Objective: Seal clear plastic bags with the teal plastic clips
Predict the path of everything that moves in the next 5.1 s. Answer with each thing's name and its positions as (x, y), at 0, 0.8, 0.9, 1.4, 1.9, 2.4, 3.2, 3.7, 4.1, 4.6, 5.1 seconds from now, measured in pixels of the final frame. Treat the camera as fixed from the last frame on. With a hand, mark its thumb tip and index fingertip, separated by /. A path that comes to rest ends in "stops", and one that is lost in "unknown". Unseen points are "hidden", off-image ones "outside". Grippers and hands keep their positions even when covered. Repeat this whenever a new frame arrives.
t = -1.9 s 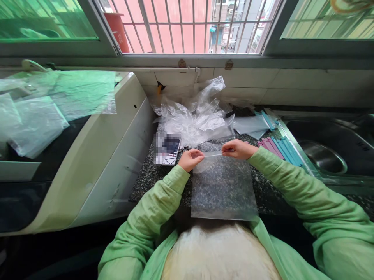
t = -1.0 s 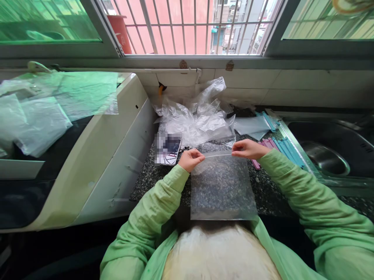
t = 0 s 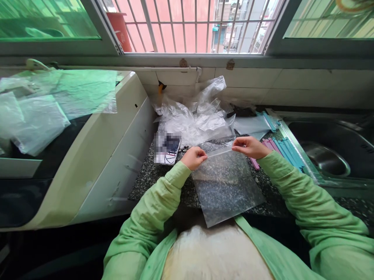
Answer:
right hand: (230, 149)/(234, 150) (229, 148)/(233, 149) (230, 148)/(233, 149) (228, 148)/(232, 149) (230, 147)/(234, 149) (227, 147)/(231, 150) (227, 146)/(229, 149) (224, 146)/(227, 149) stops

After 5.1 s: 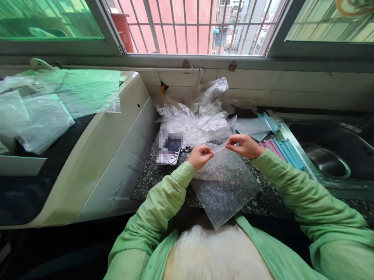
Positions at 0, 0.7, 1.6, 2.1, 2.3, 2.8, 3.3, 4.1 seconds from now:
left hand: (213, 154)/(212, 156) (218, 155)/(216, 154) (214, 151)/(213, 153) (216, 152)/(215, 150) (217, 148)/(217, 149) (216, 148)/(216, 151) (218, 146)/(218, 148) (219, 144)/(219, 143)

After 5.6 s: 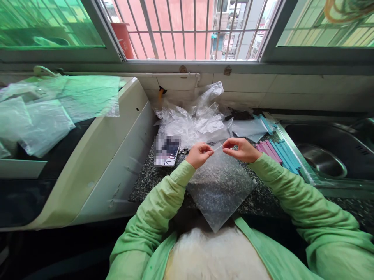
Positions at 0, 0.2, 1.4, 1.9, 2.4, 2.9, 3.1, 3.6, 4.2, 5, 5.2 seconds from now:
left hand: (213, 152)/(213, 154) (214, 153)/(214, 155) (213, 156)/(214, 158) (213, 157)/(212, 156) (209, 157)/(210, 159) (212, 158)/(213, 159) (212, 158)/(213, 159) (207, 156)/(207, 158) (209, 158)/(209, 159) (206, 157)/(206, 158) (206, 157)/(206, 159)

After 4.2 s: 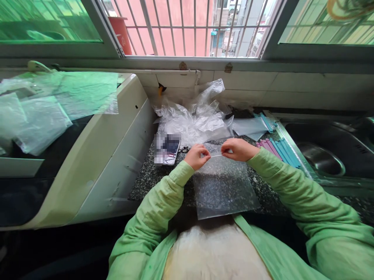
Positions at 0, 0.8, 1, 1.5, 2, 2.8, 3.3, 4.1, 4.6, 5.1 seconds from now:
clear plastic zip bag: (224, 183) (224, 181) (224, 181) (225, 183) (225, 180) (226, 182) (227, 182) (226, 181) (226, 178) (223, 167)
left hand: (209, 156)/(210, 157) (206, 155)/(206, 157) (206, 156)/(206, 157) (208, 156)/(209, 158) (207, 155)/(207, 155) (207, 155)/(207, 156) (207, 155)/(208, 156) (205, 154)/(205, 155) (204, 152)/(204, 153) (201, 148)/(199, 150)
right hand: (224, 153)/(223, 156) (227, 153)/(226, 155) (227, 153)/(226, 155) (222, 154)/(222, 156) (224, 152)/(224, 154) (220, 155)/(220, 155) (220, 154)/(221, 156) (218, 155)/(218, 155) (220, 151)/(219, 149) (240, 150)/(239, 149)

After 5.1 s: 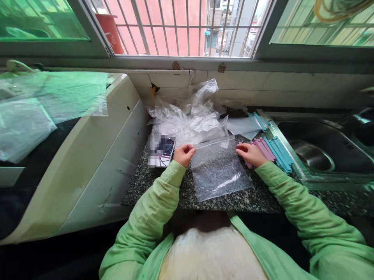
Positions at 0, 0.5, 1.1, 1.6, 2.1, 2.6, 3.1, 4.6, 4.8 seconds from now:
clear plastic zip bag: (219, 167) (222, 164) (220, 174) (219, 177) (219, 174) (219, 172) (215, 174) (217, 184) (216, 185)
left hand: (196, 149)/(194, 151) (197, 148)/(195, 150) (199, 153)/(199, 154) (201, 146)/(199, 154) (199, 151)/(199, 155) (198, 153)/(198, 156) (197, 152)/(199, 155) (206, 154)/(201, 158) (207, 154)/(202, 159)
right hand: (235, 150)/(234, 148) (236, 142)/(237, 145) (213, 155)/(215, 156) (205, 161)/(206, 161) (209, 164)/(212, 162) (243, 192)/(238, 192) (233, 199)/(228, 199) (233, 159)/(232, 161) (219, 150)/(222, 157)

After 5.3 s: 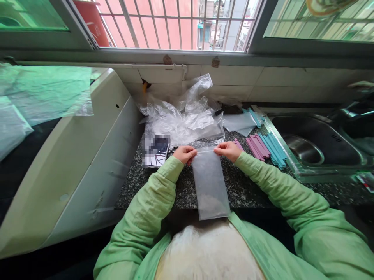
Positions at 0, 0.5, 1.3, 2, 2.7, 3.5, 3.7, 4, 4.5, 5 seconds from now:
left hand: (199, 152)/(196, 156) (198, 150)/(195, 153) (203, 156)/(199, 157) (203, 153)/(197, 155) (204, 154)/(198, 155) (202, 153)/(198, 154) (202, 152)/(198, 153) (204, 155)/(199, 157) (205, 158)/(201, 158) (207, 157)/(201, 159)
right hand: (212, 150)/(216, 153) (210, 149)/(213, 152) (209, 156)/(211, 156) (210, 154)/(213, 155) (206, 156)/(209, 156) (205, 155)/(208, 155) (204, 155)/(208, 156) (207, 151)/(210, 151) stops

